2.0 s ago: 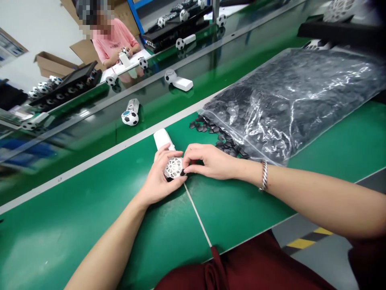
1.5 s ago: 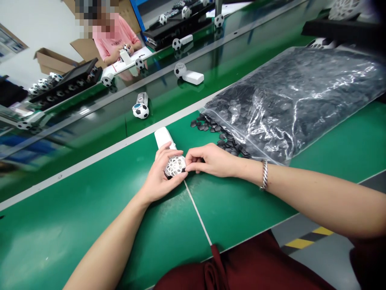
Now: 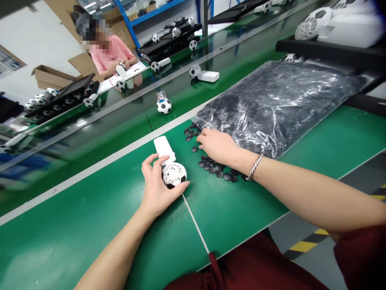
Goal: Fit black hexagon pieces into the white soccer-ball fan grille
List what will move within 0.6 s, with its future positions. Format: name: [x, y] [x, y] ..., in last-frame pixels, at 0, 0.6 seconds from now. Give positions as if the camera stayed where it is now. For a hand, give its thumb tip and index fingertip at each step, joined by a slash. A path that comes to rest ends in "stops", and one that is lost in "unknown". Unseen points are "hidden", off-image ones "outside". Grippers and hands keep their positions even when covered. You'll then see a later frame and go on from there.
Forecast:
black hexagon piece: [183, 179] [171, 184]

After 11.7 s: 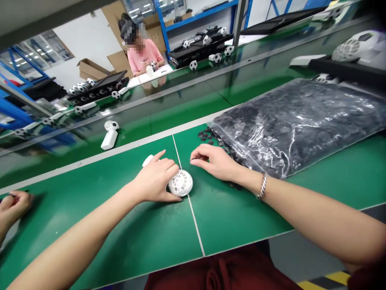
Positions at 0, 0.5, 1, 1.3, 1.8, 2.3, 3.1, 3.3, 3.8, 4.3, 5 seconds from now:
white soccer-ball handheld fan: [174, 179] [179, 168] [180, 167] [181, 167] [179, 166] [179, 166] [176, 164] stops
black hexagon piece: hidden hidden [185, 172] [185, 172] [186, 172] [185, 170] [175, 170] stops
black hexagon piece: hidden hidden hidden hidden hidden hidden hidden [194, 154] [192, 156] [191, 163] [188, 168]
left hand: [181, 195]/[177, 174] [191, 175]/[181, 154] [190, 172]/[182, 154] [190, 173]/[181, 154] [187, 175]/[182, 154] [186, 172]/[182, 154] [167, 167]/[182, 153] [168, 166]/[182, 153] [169, 166]/[183, 152] [180, 173]/[183, 151] [190, 173]/[182, 151]
right hand: [192, 161]/[192, 162] [186, 174]/[187, 172] [186, 173]/[186, 156] [186, 173]/[184, 156] [187, 173]/[183, 155] [187, 171]/[182, 155] [204, 147]/[198, 147] [199, 152]/[192, 155] [195, 155]/[191, 156] [192, 162]/[191, 161] [190, 168]/[190, 168]

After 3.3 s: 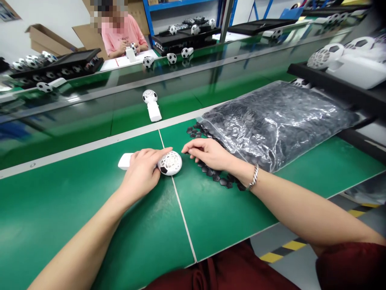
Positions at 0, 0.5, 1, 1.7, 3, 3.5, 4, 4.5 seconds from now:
black hexagon piece: [184, 152] [183, 154] [182, 162] [179, 168] [182, 172] [173, 178] [167, 179] [163, 180]
left hand: [154, 167]/[171, 151] [156, 166]/[172, 150] [168, 174]/[172, 149] [180, 174]/[171, 149] [184, 177]/[177, 153] [178, 177]/[180, 156] [171, 181]/[179, 162] [170, 179]/[176, 164]
right hand: [189, 151]/[182, 153] [186, 154]/[182, 155] [184, 161]/[182, 161] [181, 168]/[181, 168] [192, 147]/[196, 143] [203, 150]/[200, 151] [190, 155]/[185, 155] [186, 157]/[181, 159]

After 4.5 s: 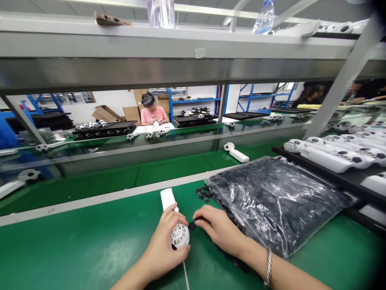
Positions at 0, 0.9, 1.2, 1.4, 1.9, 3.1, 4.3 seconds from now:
right hand: [198, 220]/[193, 222] [195, 227]/[193, 230] [195, 228]/[192, 231] stops

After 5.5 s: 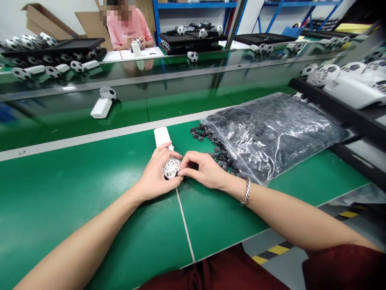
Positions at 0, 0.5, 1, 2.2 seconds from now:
left hand: [179, 175]/[182, 161] [180, 175]/[179, 159] [180, 173]/[179, 159] [171, 176]/[177, 153]
right hand: [178, 172]/[183, 172] [178, 173]/[184, 171] [178, 171]/[184, 169] [188, 161]/[185, 160]

